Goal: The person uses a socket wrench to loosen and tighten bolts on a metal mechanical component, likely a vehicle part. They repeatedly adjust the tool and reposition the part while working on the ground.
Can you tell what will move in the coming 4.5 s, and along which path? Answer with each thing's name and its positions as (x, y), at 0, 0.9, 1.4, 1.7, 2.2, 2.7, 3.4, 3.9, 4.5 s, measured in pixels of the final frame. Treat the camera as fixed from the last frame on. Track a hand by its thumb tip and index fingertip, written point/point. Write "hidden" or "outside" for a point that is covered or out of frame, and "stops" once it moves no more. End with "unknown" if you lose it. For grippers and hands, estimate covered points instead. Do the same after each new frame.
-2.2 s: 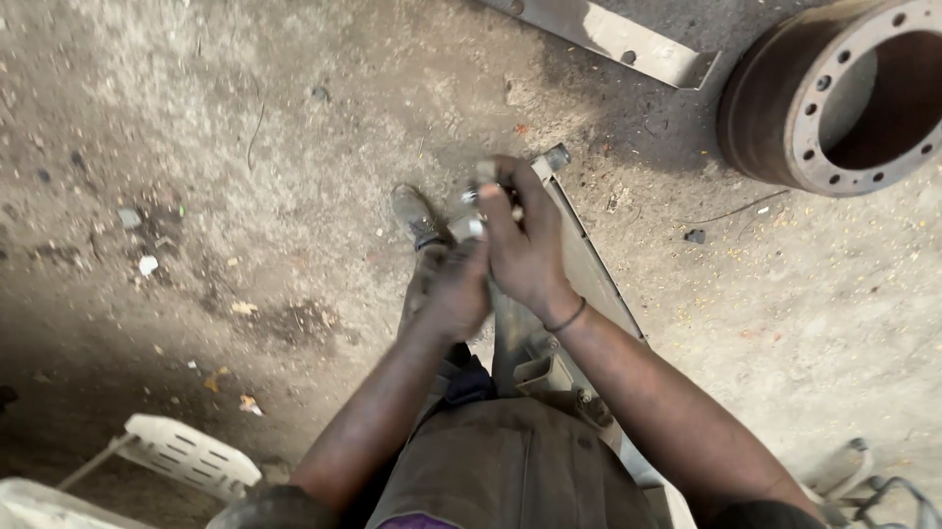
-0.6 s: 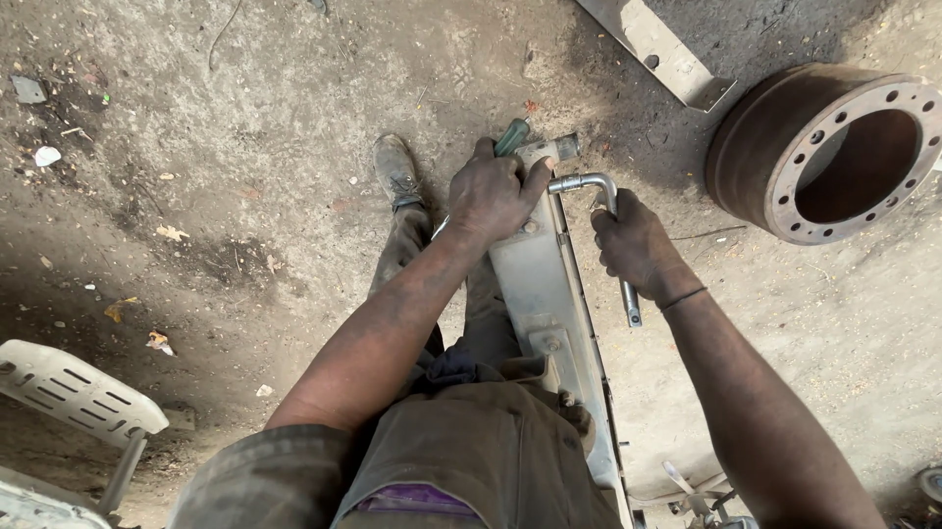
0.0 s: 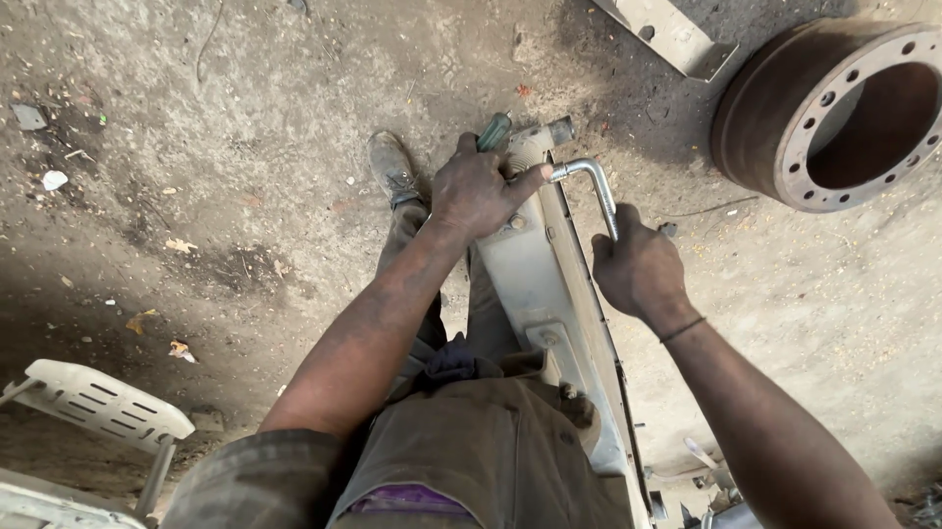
L-shaped chrome socket wrench: (609, 215) (577, 154) (569, 112) (596, 201) (563, 99) (611, 225) (608, 222) (575, 101) (568, 93)
left hand: (546, 173)/(493, 184) (527, 177)/(493, 175) (521, 165)/(491, 187) (519, 159)/(493, 186) (514, 164)/(487, 190) (524, 160)/(493, 186) stops
right hand: (596, 232)/(616, 218) (560, 132)/(572, 119) (555, 72)/(565, 32) (623, 224)/(587, 207) (557, 46)/(535, 51) (607, 261)/(609, 227) (546, 146)/(577, 88) (556, 90)/(557, 34) (582, 58)/(558, 82)

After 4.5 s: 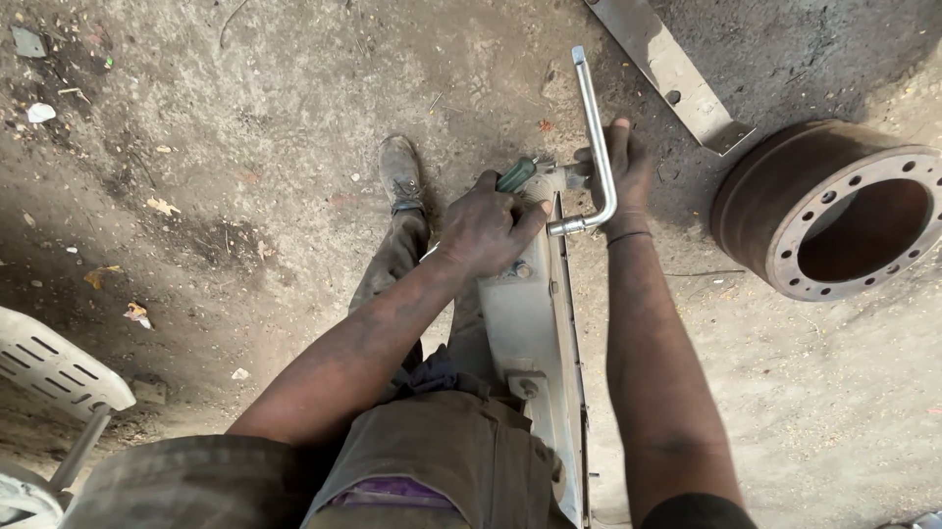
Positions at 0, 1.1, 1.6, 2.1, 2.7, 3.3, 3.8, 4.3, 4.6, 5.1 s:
L-shaped chrome socket wrench: (599, 150) (611, 257) (671, 179) (505, 164) (438, 191) (445, 217) (451, 237) (436, 213) (429, 202) hidden
green-handled nut driver: (500, 187) (498, 186) (499, 181) (403, 178) (435, 217) (437, 293) (442, 285) (465, 297) (467, 301) (452, 228)
left hand: (546, 208)/(514, 218) (540, 206)/(507, 204) (543, 200)/(512, 225) (447, 197)/(438, 179) (457, 223)/(464, 207) (457, 237)/(471, 234) (462, 224)/(475, 224) (473, 248)/(477, 247) stops
right hand: (620, 120)/(591, 136) (587, 269)/(589, 252) (645, 154)/(642, 151) (507, 179)/(488, 155) (447, 174)/(465, 180) (354, 182)/(348, 183) (375, 142)/(369, 140) (371, 125)/(368, 129) (389, 112)/(396, 119) (441, 192)/(456, 195)

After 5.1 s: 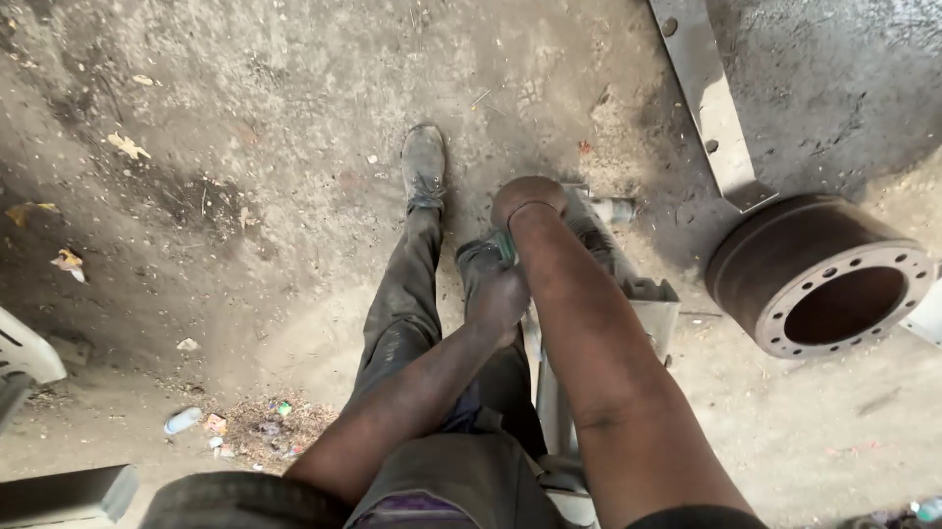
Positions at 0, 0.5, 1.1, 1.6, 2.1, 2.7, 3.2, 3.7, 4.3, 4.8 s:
L-shaped chrome socket wrench: hidden hidden (518, 261) (503, 320) (475, 317) (508, 230) (513, 238) (500, 232) (512, 210) (529, 307)
green-handled nut driver: (506, 256) (565, 237) (714, 190) (702, 264) (679, 256) hidden hidden hidden hidden hidden
grey metal vehicle radiator: (596, 375) (596, 375) (596, 375) (615, 436) (626, 389) (685, 399) (685, 399) (685, 399) (599, 390) (588, 374)
left hand: (528, 285)/(531, 287) (520, 266)/(510, 256) (537, 309)/(536, 240) (528, 341)/(519, 338) (502, 295)/(509, 286) (509, 205)/(516, 218) (517, 214)/(526, 228) (505, 213)/(514, 222) (516, 185)/(513, 213) (532, 286)/(534, 283)
right hand: (505, 216)/(518, 221) (483, 227)/(491, 225) (739, 234)/(709, 209) (685, 322)/(689, 287) (671, 318)/(682, 286) unknown

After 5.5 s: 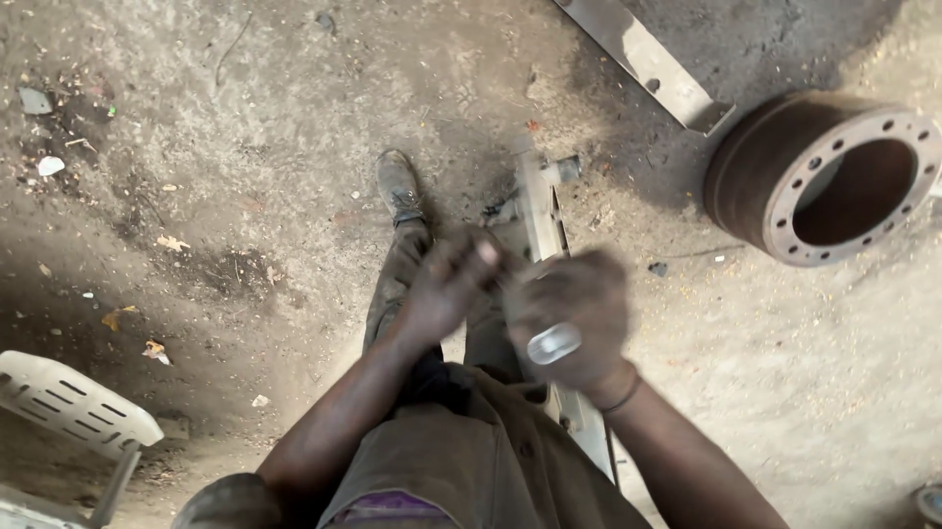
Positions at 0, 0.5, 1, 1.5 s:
L-shaped chrome socket wrench: (551, 335) (644, 320) (636, 331) (631, 332)
grey metal vehicle radiator: (559, 301) (550, 326) (546, 315) (541, 312)
left hand: (491, 252)/(500, 259) (476, 242)/(480, 240) (475, 231)/(479, 233) (474, 219)/(476, 231)
right hand: (506, 307)/(508, 299) (609, 319)/(625, 313) (595, 338)/(612, 330) (594, 337)/(613, 328)

